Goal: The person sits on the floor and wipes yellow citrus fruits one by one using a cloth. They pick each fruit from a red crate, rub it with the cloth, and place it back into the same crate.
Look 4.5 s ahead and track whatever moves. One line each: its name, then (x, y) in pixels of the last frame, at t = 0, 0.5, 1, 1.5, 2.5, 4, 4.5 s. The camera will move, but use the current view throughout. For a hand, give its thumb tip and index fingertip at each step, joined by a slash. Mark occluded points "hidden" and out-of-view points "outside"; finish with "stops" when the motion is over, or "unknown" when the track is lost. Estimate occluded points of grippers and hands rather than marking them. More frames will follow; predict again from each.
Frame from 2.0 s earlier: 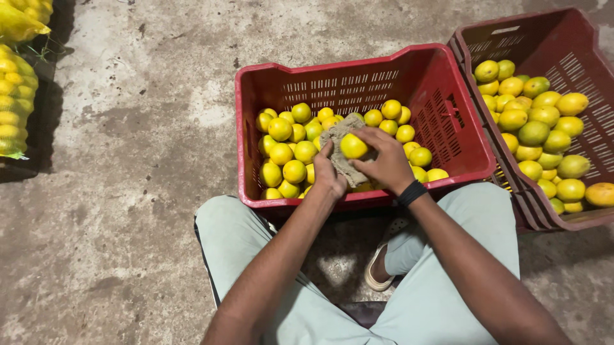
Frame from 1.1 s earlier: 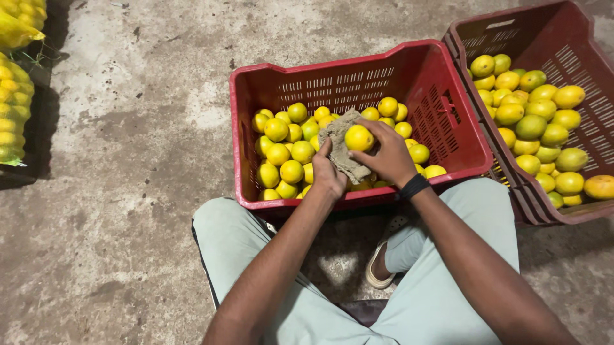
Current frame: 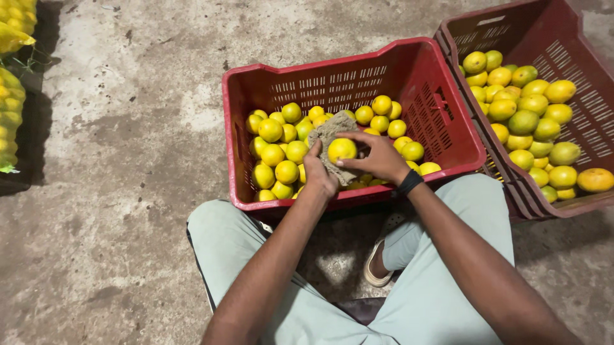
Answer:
yellow-green citrus fruit: (342, 151) (339, 151) (337, 152) (341, 150) (346, 154) (361, 159) (343, 163)
left hand: (319, 140)/(337, 133) (316, 139)/(338, 135) (316, 138)/(334, 134) (315, 139)/(332, 134) (322, 137)/(340, 132) (322, 146)/(342, 141) (321, 143)/(348, 148)
right hand: (342, 166)/(339, 137) (343, 165)/(335, 137) (344, 157)/(337, 138) (344, 162)/(343, 131) (355, 144)/(359, 141) (351, 150)/(350, 150) (347, 175)/(337, 152)

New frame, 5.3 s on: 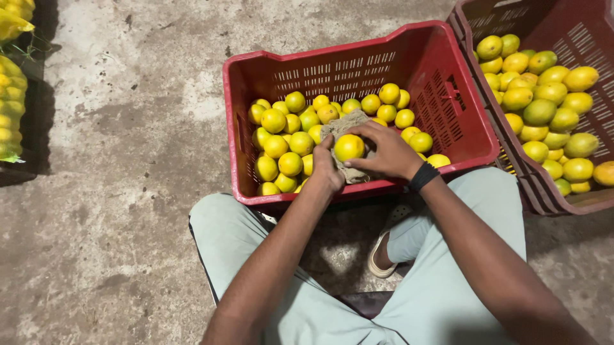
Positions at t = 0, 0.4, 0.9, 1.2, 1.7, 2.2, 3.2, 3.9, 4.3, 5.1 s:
grey-beige cloth: (346, 143) (344, 143) (343, 142) (341, 149) (334, 148) (335, 144) stops
yellow-green citrus fruit: (349, 149) (347, 148) (347, 150) (349, 135) (336, 142) (340, 150) (345, 143) (344, 150) (345, 154) (356, 133)
left hand: (330, 134)/(350, 133) (331, 137)/(348, 137) (327, 137)/(344, 135) (325, 137)/(343, 133) (319, 140)/(339, 135) (320, 139)/(342, 137) (324, 134)/(345, 132) (324, 137)/(344, 135) (325, 137)/(348, 136) (319, 135)/(336, 130)
right hand: (349, 164)/(350, 134) (351, 158)/(348, 133) (345, 167)/(340, 136) (341, 151)/(350, 115) (343, 156)/(343, 129) (342, 167)/(338, 138) (344, 161)/(346, 132) (347, 165)/(343, 131) (349, 167)/(343, 143) (350, 148)/(358, 117)

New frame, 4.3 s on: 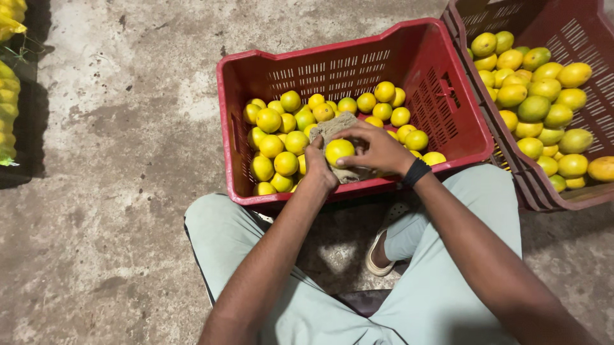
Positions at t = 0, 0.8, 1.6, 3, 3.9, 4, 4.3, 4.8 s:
yellow-green citrus fruit: (340, 152) (350, 131) (346, 126) (349, 132) (337, 146) (339, 143) (341, 151) (345, 150)
left hand: (321, 136)/(344, 135) (315, 134)/(332, 128) (319, 133)/(339, 129) (321, 134)/(340, 130) (318, 135)/(336, 132) (321, 134)/(338, 130) stops
right hand: (344, 165)/(338, 141) (345, 146)/(353, 115) (341, 144)/(347, 109) (342, 153)/(343, 116) (342, 161)/(335, 129) (342, 161)/(336, 127) (341, 168)/(331, 136) (339, 169)/(335, 135)

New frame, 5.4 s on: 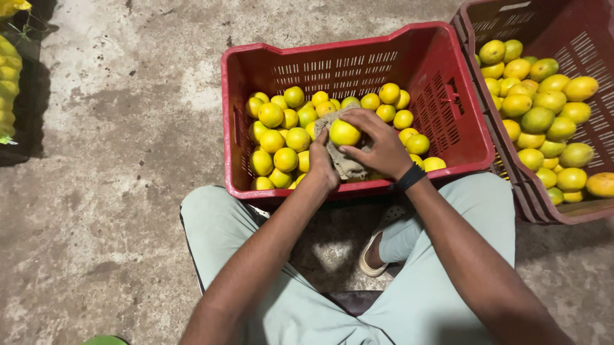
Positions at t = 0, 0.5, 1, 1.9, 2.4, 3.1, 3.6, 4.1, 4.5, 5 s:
yellow-green citrus fruit: (344, 132) (344, 137) (340, 147) (343, 144) (343, 145) (354, 132) (342, 152) (343, 145) (344, 137) (347, 136)
right hand: (342, 150)/(343, 117) (345, 153)/(346, 118) (343, 163)/(341, 128) (346, 161)/(344, 126) (343, 163)/(341, 128) (346, 149)/(352, 110) (341, 166)/(338, 133) (339, 160)/(340, 127) (339, 154)/(342, 122) (342, 155)/(345, 119)

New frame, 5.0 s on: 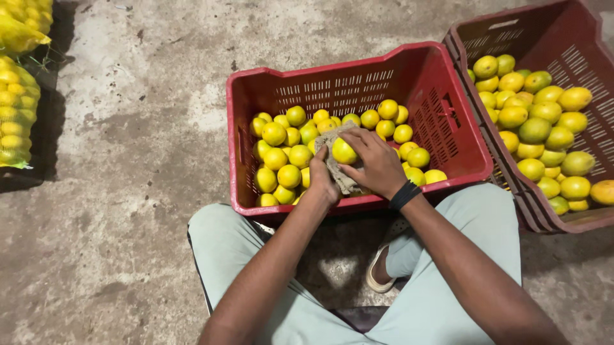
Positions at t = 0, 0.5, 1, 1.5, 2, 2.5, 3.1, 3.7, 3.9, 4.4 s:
grey-beige cloth: (341, 159) (340, 158) (338, 156) (336, 154) (341, 160) (346, 159) (343, 147) (338, 143) (344, 144) (343, 151)
yellow-green citrus fruit: (346, 149) (340, 156) (337, 165) (335, 160) (341, 147) (356, 141) (555, 93) (513, 62) stops
yellow citrus fruit: (388, 109) (388, 109) (388, 109) (388, 109) (388, 109) (388, 109) (388, 109) (396, 109) (389, 114) (345, 126)
left hand: (325, 146)/(345, 141) (325, 145)/(343, 143) (321, 149)/(338, 146) (320, 146)/(341, 143) (325, 146)/(343, 142) (326, 148)/(342, 145) (331, 141)/(332, 138) (321, 135)/(330, 129) (326, 136)/(338, 132) (324, 144)/(341, 141)
right hand: (341, 168)/(342, 134) (340, 172)/(342, 137) (338, 182)/(333, 151) (337, 177)/(335, 144) (341, 165)/(345, 134) (353, 157)/(355, 130) (447, 100)/(461, 86) (393, 120)/(404, 99) (393, 126)/(390, 104) (363, 135)/(353, 109)

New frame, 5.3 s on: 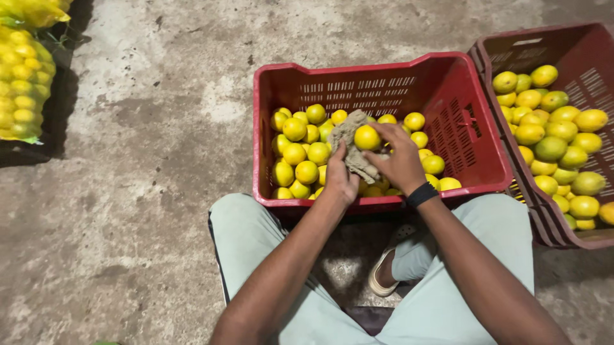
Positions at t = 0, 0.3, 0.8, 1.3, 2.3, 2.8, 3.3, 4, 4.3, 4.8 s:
yellow citrus fruit: (367, 138) (362, 159) (361, 158) (373, 136) (370, 144) (368, 143) (366, 150) (364, 142) (356, 157) (364, 144)
right hand: (364, 157)/(371, 127) (363, 172)/(359, 147) (358, 170)/(355, 146) (370, 147)/(377, 123) (371, 149)/(373, 129) (363, 159)/(371, 129) (357, 166)/(366, 139) (362, 151)/(368, 128) (360, 165)/(358, 138) (368, 149)/(372, 127)

